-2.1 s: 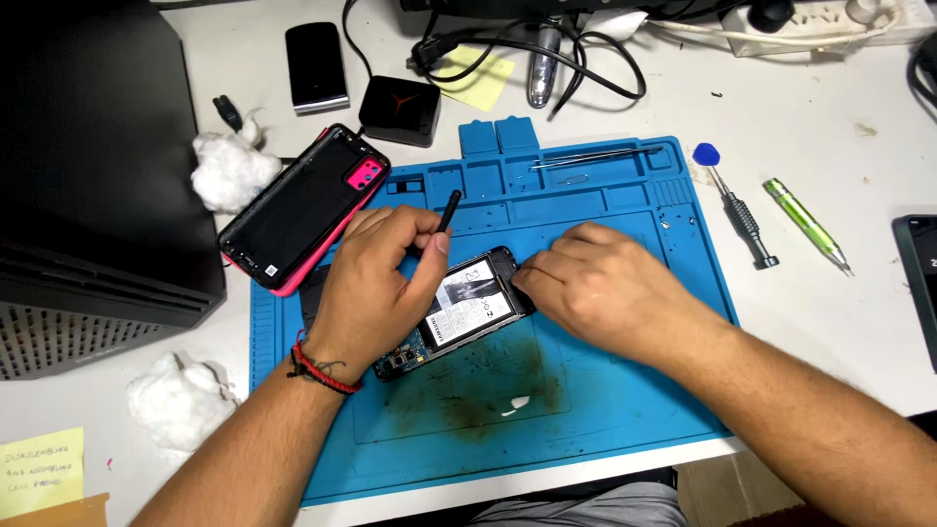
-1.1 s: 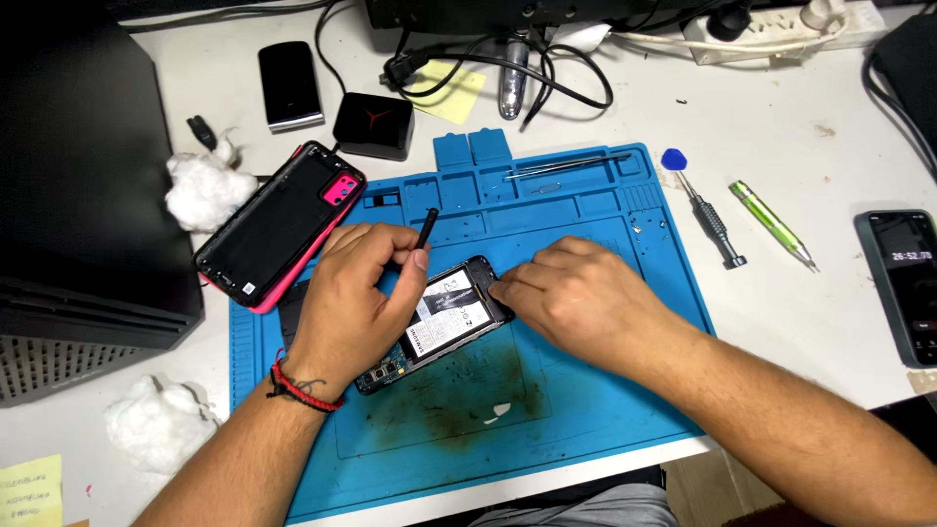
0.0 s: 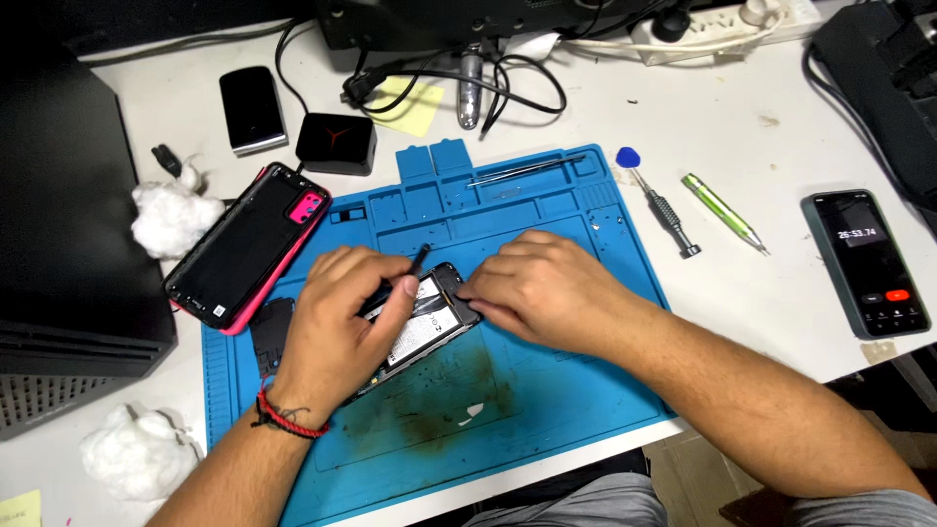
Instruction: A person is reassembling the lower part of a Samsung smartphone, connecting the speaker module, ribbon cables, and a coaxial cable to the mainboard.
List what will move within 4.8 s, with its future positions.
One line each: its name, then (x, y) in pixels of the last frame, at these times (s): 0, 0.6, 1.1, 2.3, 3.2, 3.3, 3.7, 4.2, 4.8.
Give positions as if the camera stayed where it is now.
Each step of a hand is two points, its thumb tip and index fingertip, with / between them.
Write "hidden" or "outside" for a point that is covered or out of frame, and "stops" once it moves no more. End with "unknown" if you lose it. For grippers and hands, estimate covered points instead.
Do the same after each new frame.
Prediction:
left hand: (412, 281)/(414, 270) (451, 290)/(456, 281) (460, 281)/(459, 272) (460, 291)/(467, 286) (469, 288)/(467, 281) (468, 289)/(468, 282) (475, 295)/(470, 274) (465, 289)/(469, 286) (472, 288)/(466, 283)
right hand: (469, 299)/(473, 300) (458, 278)/(455, 258) (459, 266)/(455, 248) (461, 278)/(471, 272) (456, 278)/(462, 276) (460, 276)/(466, 275) stops

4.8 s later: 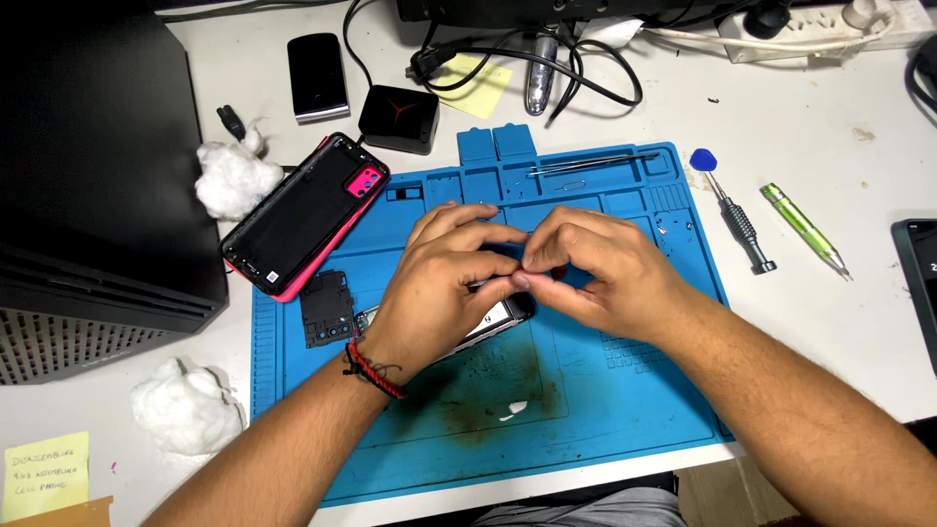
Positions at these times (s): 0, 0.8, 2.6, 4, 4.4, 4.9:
black plastic spudger: hidden hidden (421, 207) (441, 214) (448, 216) (448, 216)
left hand: (525, 282)/(519, 277) (522, 284)/(521, 277) (417, 217)/(430, 231) (433, 227)/(432, 246) stops

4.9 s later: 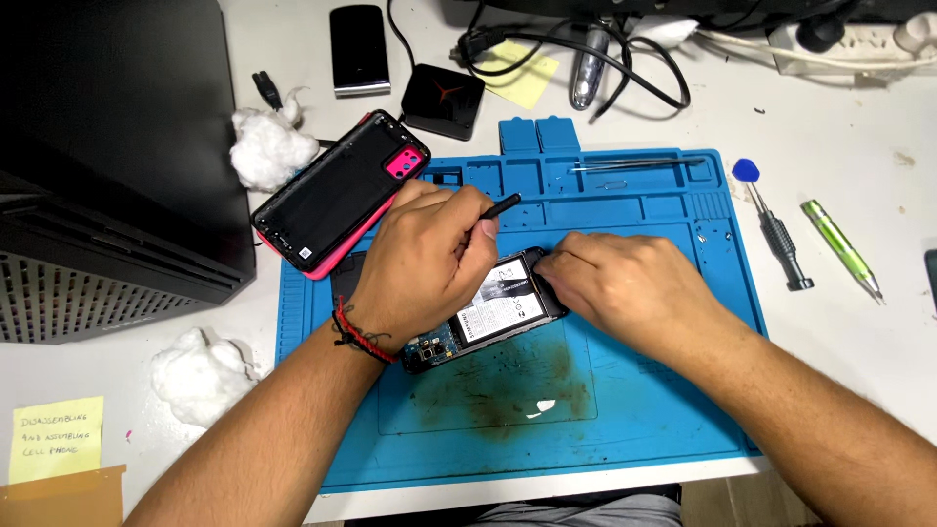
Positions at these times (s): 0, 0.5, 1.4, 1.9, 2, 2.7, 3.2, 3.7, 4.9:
left hand: (484, 220)/(482, 236) (485, 220)/(484, 237) (551, 270)/(554, 255) (549, 267)/(549, 258) (550, 266)/(548, 257) (543, 264)/(548, 257) (542, 265)/(545, 258) (545, 269)/(544, 260) (498, 210)/(497, 194)
right hand: (551, 267)/(561, 277) (559, 275)/(561, 282) (573, 248)/(566, 225) (565, 238)/(562, 226) (567, 236)/(563, 224) (560, 244)/(557, 229) (555, 246)/(558, 236) (547, 252)/(561, 249) (631, 184)/(646, 186)

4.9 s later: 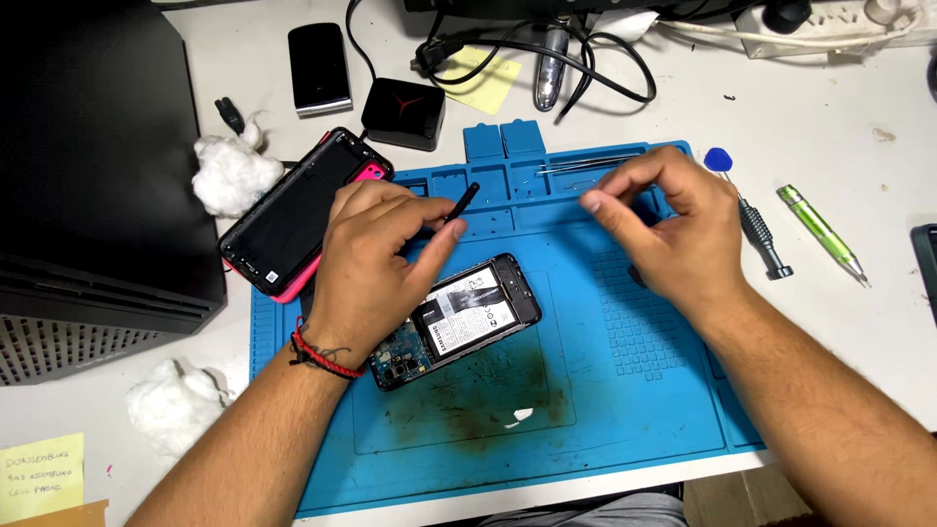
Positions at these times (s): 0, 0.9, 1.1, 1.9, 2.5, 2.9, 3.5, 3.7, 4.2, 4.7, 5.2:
black plastic spudger: (460, 203) (452, 208) (453, 208) (449, 205) (456, 210) (458, 209) (456, 208) (458, 210) (462, 216) (433, 213) (427, 209)
left hand: (455, 222)/(453, 207) (446, 220)/(449, 208) (444, 220)/(447, 210) (438, 219)/(444, 208) (443, 224)/(449, 214) (447, 225)/(452, 216) (447, 224)/(451, 213) (447, 224)/(451, 212) (450, 228)/(455, 218) (493, 267)/(455, 253) (502, 271)/(451, 247)
right hand: (587, 186)/(603, 186) (600, 169)/(644, 203) (578, 182)/(578, 177) (529, 175)/(529, 163) (518, 297)/(526, 292) (514, 296)/(526, 296) (526, 300)/(528, 299) (544, 288)/(542, 288) (528, 303)/(540, 301) (523, 263)/(523, 260) (514, 261)/(519, 267)

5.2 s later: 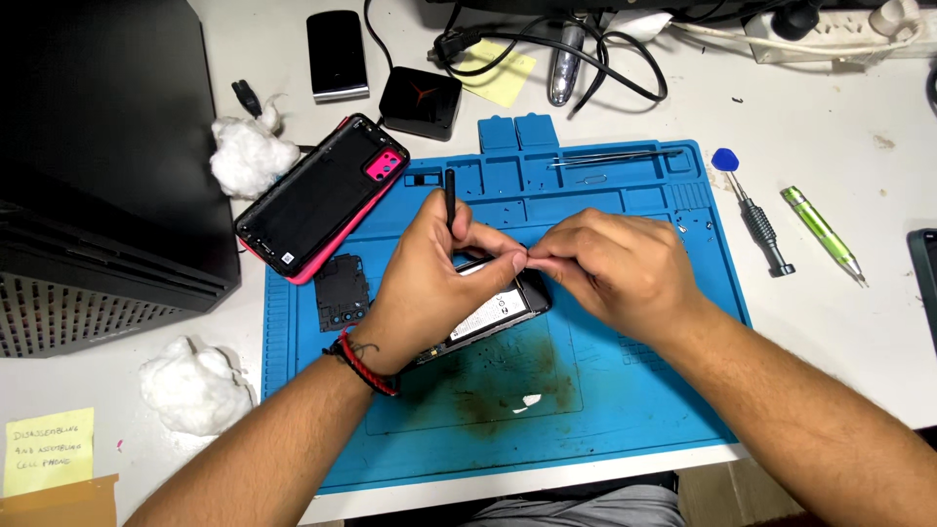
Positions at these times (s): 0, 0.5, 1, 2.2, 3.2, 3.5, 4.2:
black plastic spudger: (449, 198) (442, 195) (449, 198) (479, 214) stops
left hand: (519, 260)/(471, 236) (520, 255)/(463, 227) (514, 267)/(467, 232) (480, 256)/(467, 243) stops
right hand: (532, 251)/(538, 256) (531, 252)/(529, 251) (529, 252)/(524, 256) (540, 286)/(552, 293) (543, 276)/(538, 288) (548, 288)/(543, 297) (553, 294)/(550, 299)

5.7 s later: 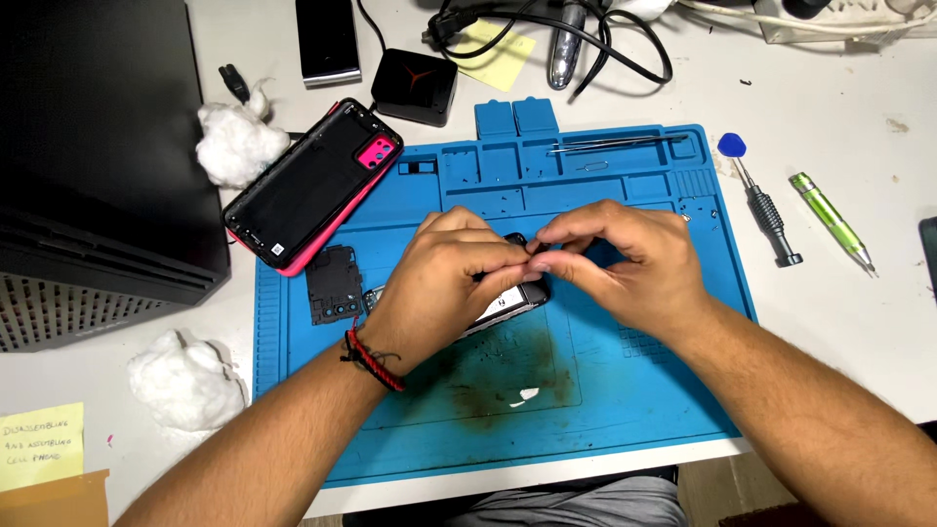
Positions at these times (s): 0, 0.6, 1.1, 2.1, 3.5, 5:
left hand: (529, 275)/(533, 265) (525, 271)/(532, 266) (524, 272)/(533, 264) (529, 278)/(530, 265) (526, 276)/(528, 269) (533, 280)/(529, 226)
right hand: (534, 253)/(543, 230) (533, 255)/(540, 235) (533, 254)/(539, 235) (528, 262)/(537, 253) (522, 265)/(537, 258) (532, 259)/(514, 254)

